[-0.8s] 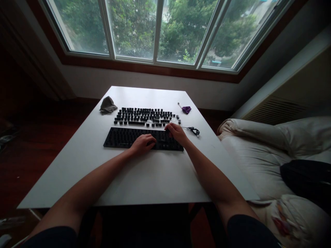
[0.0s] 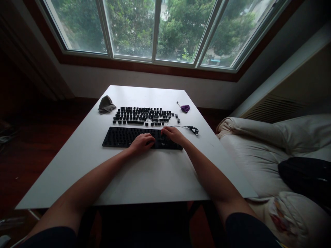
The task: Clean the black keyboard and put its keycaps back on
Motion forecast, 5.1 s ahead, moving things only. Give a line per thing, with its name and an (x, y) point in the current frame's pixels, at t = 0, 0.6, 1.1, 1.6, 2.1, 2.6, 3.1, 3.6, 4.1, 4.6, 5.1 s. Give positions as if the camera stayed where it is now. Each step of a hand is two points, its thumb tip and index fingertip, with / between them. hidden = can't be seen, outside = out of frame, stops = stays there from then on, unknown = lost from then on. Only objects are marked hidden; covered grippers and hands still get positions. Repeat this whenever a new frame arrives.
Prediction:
small black keycap: hidden hidden hidden (162, 142) (159, 139) (154, 138) stops
left hand: (153, 143)/(155, 143) (154, 143)/(156, 143) (154, 145)/(157, 143) (156, 149)/(157, 145) (155, 145)/(156, 139) (154, 141)/(154, 136) (153, 141)/(154, 138) (154, 144)/(154, 140) (153, 142)/(153, 137) stops
right hand: (162, 130)/(162, 135) (160, 136)/(162, 139) (163, 143)/(162, 144) (166, 140)/(165, 141) (163, 131)/(162, 132) (160, 133)/(159, 133) (158, 135)/(157, 135) (157, 136)/(156, 136) (159, 133)/(158, 135) (158, 134)/(158, 135) (161, 132)/(159, 133)

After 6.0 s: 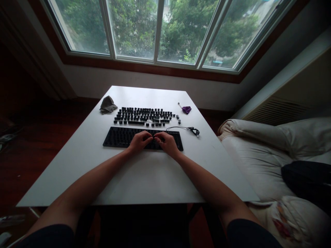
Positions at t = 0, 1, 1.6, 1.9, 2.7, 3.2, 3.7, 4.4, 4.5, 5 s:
wire keycap puller: (160, 141) (170, 126) (173, 121) (180, 124) (169, 130) (167, 136) (167, 140) stops
small black keycap: (154, 137) (166, 124) stops
left hand: (153, 138)/(152, 138) (153, 142)/(154, 143) (153, 143)/(154, 144) (154, 145)/(155, 145) stops
right hand: (156, 138)/(155, 136) (167, 124)/(166, 123) (171, 122)/(170, 120) (181, 121)/(176, 120) (164, 133)/(165, 134) (165, 139)/(166, 140) (166, 146)/(166, 146) stops

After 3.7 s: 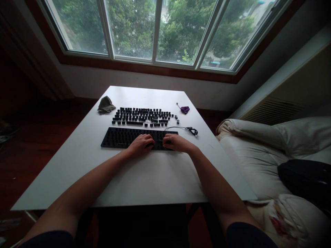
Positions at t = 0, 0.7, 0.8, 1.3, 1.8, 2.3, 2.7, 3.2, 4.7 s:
wire keycap puller: (166, 141) (166, 141) (167, 141) (167, 141) (167, 141) (167, 140) (169, 134) (162, 137) (164, 138)
small black keycap: hidden hidden hidden hidden hidden (164, 143) (165, 137) (154, 140) (154, 141)
right hand: (165, 146)/(165, 147) (164, 146)/(164, 146) (164, 146)/(164, 148) (166, 146)/(164, 147) (165, 145)/(164, 145) (167, 142)/(166, 143) (168, 134)/(166, 134) (157, 139)/(155, 138) (156, 139)/(155, 141)

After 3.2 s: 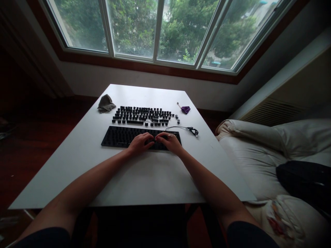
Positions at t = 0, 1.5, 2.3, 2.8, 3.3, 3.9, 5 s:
wire keycap puller: (163, 136) (165, 138) (160, 142) (160, 143) (166, 141) (169, 140) (158, 144)
right hand: (158, 138)/(156, 138) (157, 139)/(156, 140) (156, 145)/(154, 142) (156, 146)/(152, 143) (160, 143)/(158, 145) (163, 135)/(160, 133) (156, 143)/(154, 140)

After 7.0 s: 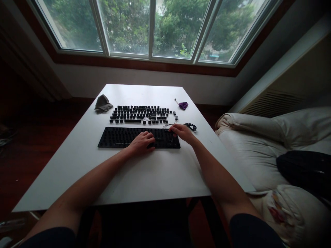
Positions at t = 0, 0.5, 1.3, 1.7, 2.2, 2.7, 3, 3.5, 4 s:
black keyboard: (139, 138) (134, 140) stops
wire keycap puller: (173, 131) (171, 131) (166, 132) (164, 134) (165, 137) (165, 139) (164, 140) (164, 143) (167, 140)
left hand: (154, 148)/(155, 144) (154, 149)/(150, 145) (152, 147)/(153, 141) (152, 147)/(153, 140) (153, 148)/(162, 145) stops
right hand: (171, 128)/(170, 131) (170, 127)/(168, 130) (167, 130)/(165, 128) (167, 127)/(164, 132) (163, 131)/(164, 137) (164, 131)/(165, 137) (163, 141)/(163, 141) (165, 148)/(163, 147) (167, 141)/(168, 139)

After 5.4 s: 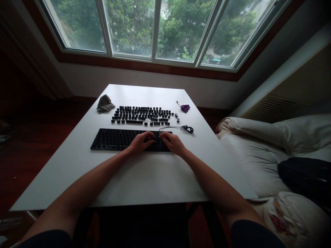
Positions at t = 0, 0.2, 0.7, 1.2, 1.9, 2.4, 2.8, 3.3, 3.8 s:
wire keycap puller: (163, 137) (163, 140) (179, 125) (177, 124) (177, 126) (173, 135) (171, 137) (169, 140) (164, 144)
wide black keycap: (156, 138) (156, 139) (173, 124) stops
left hand: (154, 141)/(154, 138) (154, 142)/(154, 138) (153, 144)/(156, 140) (154, 145)/(156, 144) stops
right hand: (163, 138)/(161, 138) (159, 142)/(158, 138) (175, 126)/(175, 124) (174, 125)/(174, 123) (179, 122)/(175, 126) (172, 134)/(170, 136) (170, 136)/(169, 138) (168, 139)/(167, 141) (162, 146)/(162, 148)

